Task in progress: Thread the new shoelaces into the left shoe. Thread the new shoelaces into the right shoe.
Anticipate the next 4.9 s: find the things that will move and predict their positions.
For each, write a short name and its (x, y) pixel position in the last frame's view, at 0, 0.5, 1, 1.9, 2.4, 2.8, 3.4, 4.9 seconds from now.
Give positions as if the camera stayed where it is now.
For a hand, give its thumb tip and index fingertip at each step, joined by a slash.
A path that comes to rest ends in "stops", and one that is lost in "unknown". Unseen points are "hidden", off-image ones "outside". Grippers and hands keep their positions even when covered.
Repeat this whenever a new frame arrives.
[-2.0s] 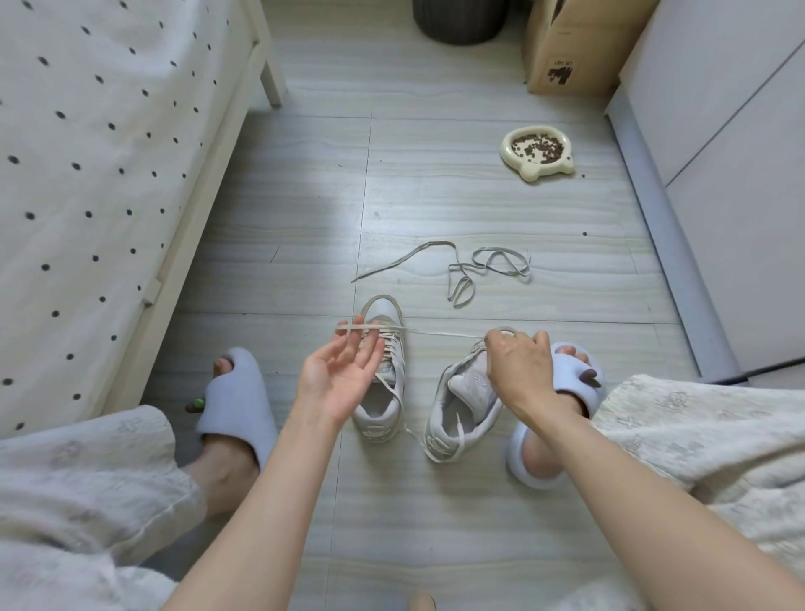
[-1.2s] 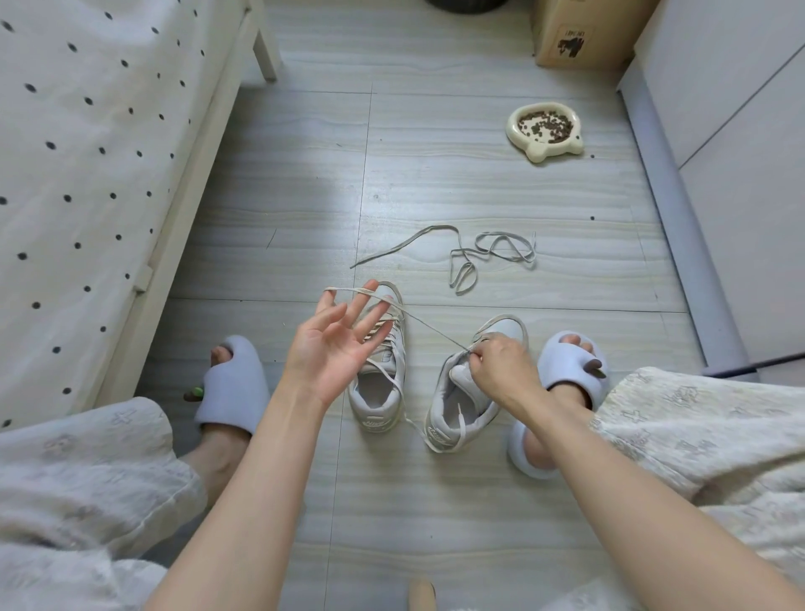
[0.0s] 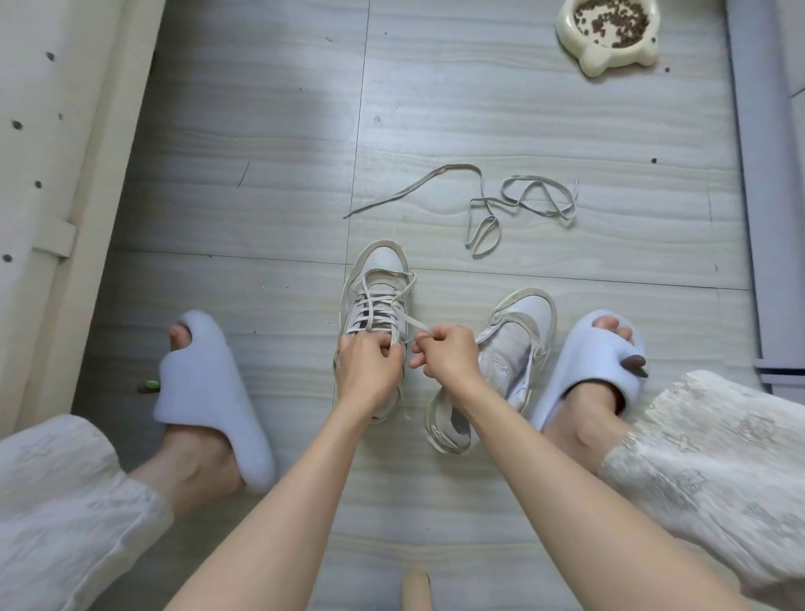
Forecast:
white sneaker: (376, 317) (377, 321) (377, 322) (367, 337) (370, 336) (370, 336) (335, 306) (286, 244)
white sneaker: (501, 363) (501, 363) (501, 363) (501, 363) (501, 363) (501, 363) (501, 363) (426, 285)
white shoelace: (381, 310) (382, 312) (382, 313) (366, 326) (352, 322) (370, 326) (332, 295) (281, 237)
left hand: (392, 343)/(385, 367) (392, 342)/(388, 365) (380, 343)/(391, 342) (325, 326)/(318, 321) (234, 277)/(249, 292) (349, 370)/(334, 354) (293, 331)/(289, 320) (406, 295)/(396, 277)
right hand: (423, 334)/(415, 348) (418, 340)/(411, 356) (406, 341)/(403, 352) (385, 344)/(403, 340) (385, 348)/(401, 332) (370, 362)/(390, 363) (354, 317)/(355, 332) (463, 293)/(450, 295)

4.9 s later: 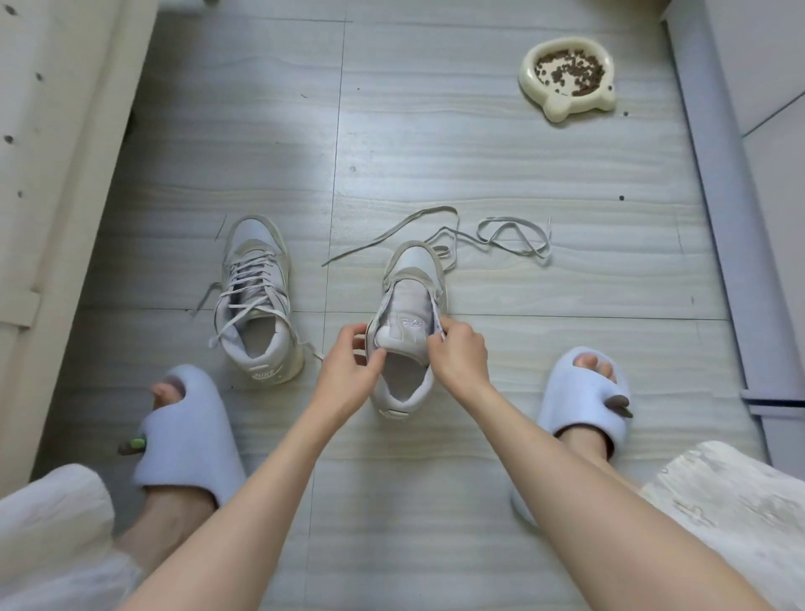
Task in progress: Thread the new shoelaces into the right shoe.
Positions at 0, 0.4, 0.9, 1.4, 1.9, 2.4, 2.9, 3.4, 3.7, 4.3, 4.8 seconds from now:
white sneaker: (406, 330) (397, 317) (397, 302) stops
white shoelace: (465, 237) (465, 237) (465, 237) (465, 237) (460, 235) outside hidden hidden hidden hidden hidden
left hand: (384, 346)/(373, 327) (372, 297)/(364, 257) outside (390, 188)/(399, 170) (415, 236)/(418, 216) outside unknown
right hand: (442, 340)/(429, 343) (422, 284)/(436, 260) outside (485, 185)/(483, 174) (466, 227)/(464, 231) outside unknown

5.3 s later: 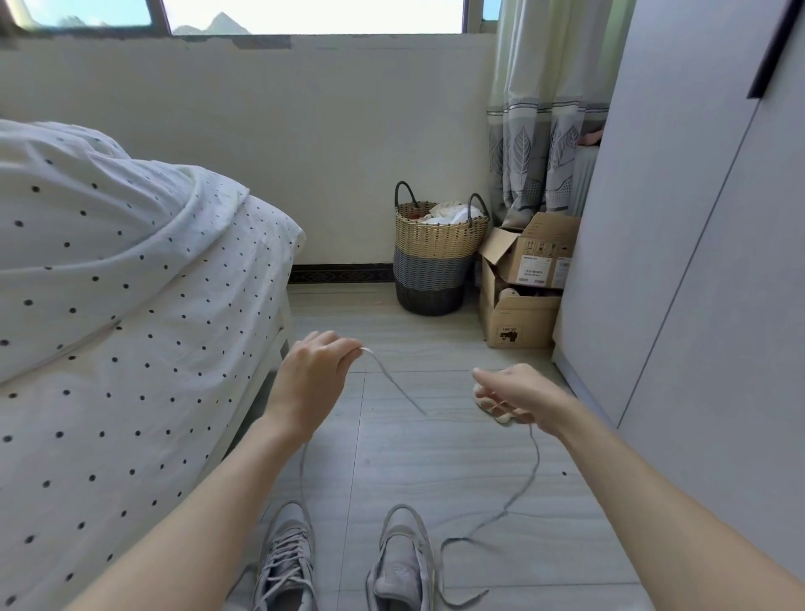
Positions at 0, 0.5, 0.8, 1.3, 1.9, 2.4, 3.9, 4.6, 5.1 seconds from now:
white sneaker: (401, 564) (401, 564) (401, 564) (401, 564) (401, 564) (401, 564) (399, 584) stops
white shoelace: (377, 362) (405, 348) (437, 346) (432, 432) (427, 392) (429, 399) (427, 522) stops
left hand: (359, 348)/(356, 354) (372, 357)/(371, 366) (342, 362)/(344, 372) (389, 365)/(391, 366) (383, 364)/(386, 365) (372, 423)/(375, 427) (374, 553)/(373, 544) stops
right hand: (473, 374)/(477, 399) (426, 338)/(430, 354) (516, 327)/(528, 338) (438, 372)/(427, 385) (406, 350)/(411, 368) (427, 392)/(432, 403) (389, 545)/(382, 538) (385, 549)/(377, 543) (382, 548)/(377, 545)

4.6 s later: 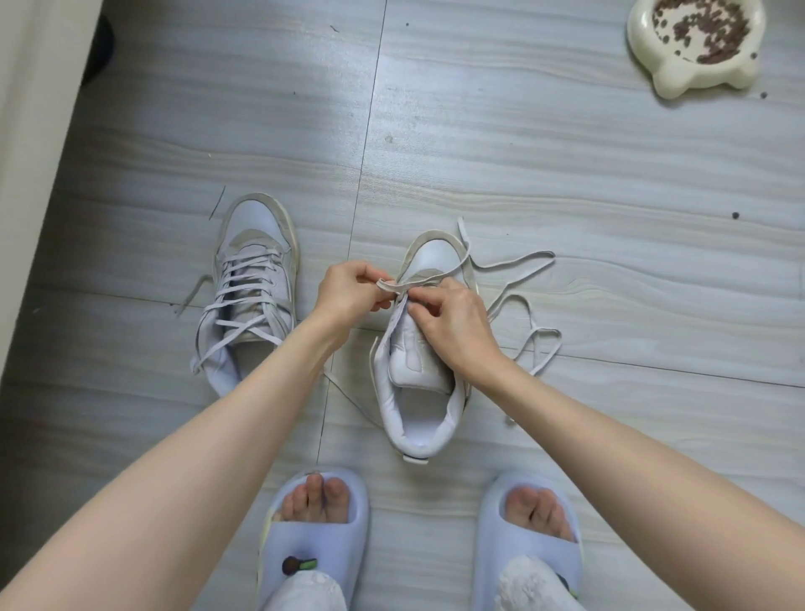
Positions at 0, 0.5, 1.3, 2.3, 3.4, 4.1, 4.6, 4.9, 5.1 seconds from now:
white sneaker: (423, 349) (423, 351) (421, 351) (421, 354) (426, 362) (434, 369) (434, 369) (440, 370) (425, 361)
white shoelace: (481, 267) (482, 267) (482, 267) (476, 268) (474, 333) (515, 359) (515, 302) (505, 348) (508, 355)
left hand: (395, 288)/(390, 284) (391, 293)/(387, 290) (399, 300)/(391, 288) (389, 324)/(384, 293) (398, 316)/(376, 322) (448, 289)/(431, 289) (450, 228)/(465, 255) (432, 307)/(434, 304) (394, 300)/(393, 307)
right hand: (407, 299)/(395, 287) (402, 298)/(394, 289) (406, 292)/(404, 292) (396, 301)/(394, 299) (535, 311)/(543, 310) (545, 381)/(541, 404) (544, 304)/(532, 325) (562, 289)/(567, 326) (585, 309)/(595, 351)

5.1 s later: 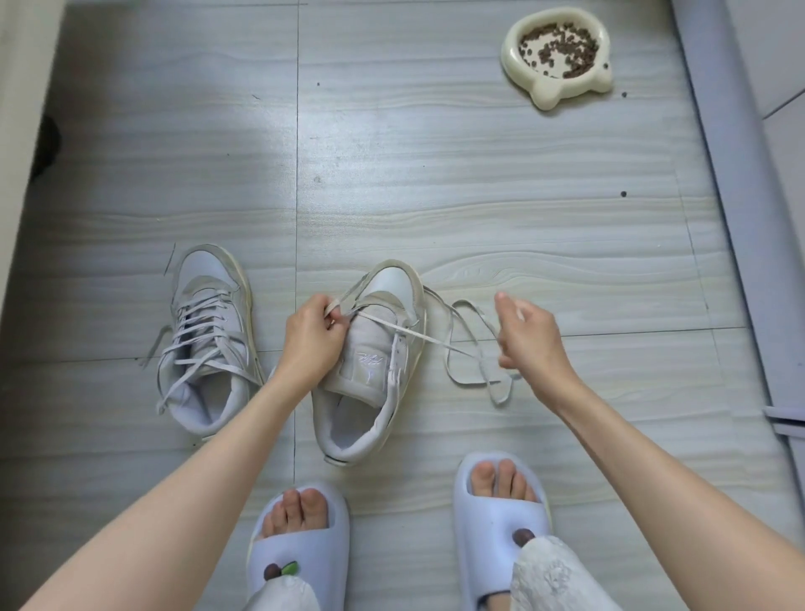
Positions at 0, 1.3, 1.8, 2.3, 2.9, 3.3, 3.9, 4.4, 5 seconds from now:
white sneaker: (369, 362) (358, 398) (358, 398) (358, 398) (358, 398) (358, 398) (358, 398) (358, 398) (360, 390)
white shoelace: (440, 343) (411, 391) (402, 271) (400, 281) (455, 330) (435, 337) (418, 343) (409, 352) (411, 348)
left hand: (338, 315)/(335, 320) (333, 312)/(337, 325) (382, 261)/(379, 283) (225, 241)/(227, 254) (423, 326)/(435, 312) (433, 324)/(454, 335) (346, 338)/(352, 365) (394, 363)/(400, 383) (366, 344)/(367, 345)
right hand: (496, 291)/(509, 324) (440, 412)/(440, 422) (420, 277)/(412, 295) (562, 335)/(544, 335) (464, 306)/(438, 311) (442, 313)/(420, 300) (501, 332)/(479, 346) (398, 370)/(394, 374) (408, 348)/(417, 353)

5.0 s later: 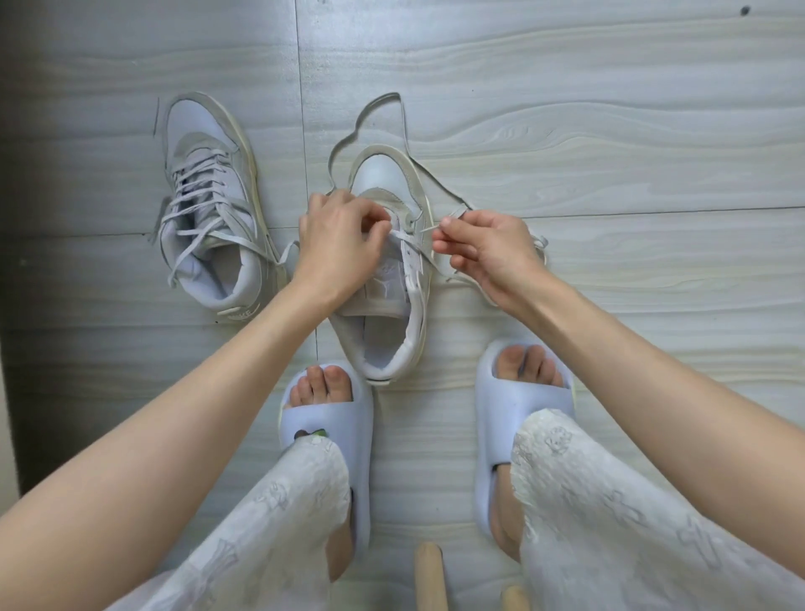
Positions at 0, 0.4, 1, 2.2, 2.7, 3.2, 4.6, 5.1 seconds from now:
white sneaker: (381, 268) (383, 271) (386, 267) (339, 285) stops
white shoelace: (440, 220) (429, 211) (426, 208) (333, 115) (359, 108) (390, 94) (378, 153) hidden
left hand: (387, 216)/(389, 219) (410, 214)/(401, 220) (401, 213)/(400, 213) (240, 101)/(244, 108) (300, 119)/(287, 124) (323, 118)/(324, 115) outside unknown
right hand: (437, 221)/(447, 226) (423, 221)/(427, 221) (411, 218)/(427, 225) outside outside (429, 40)/(404, 69) outside unknown

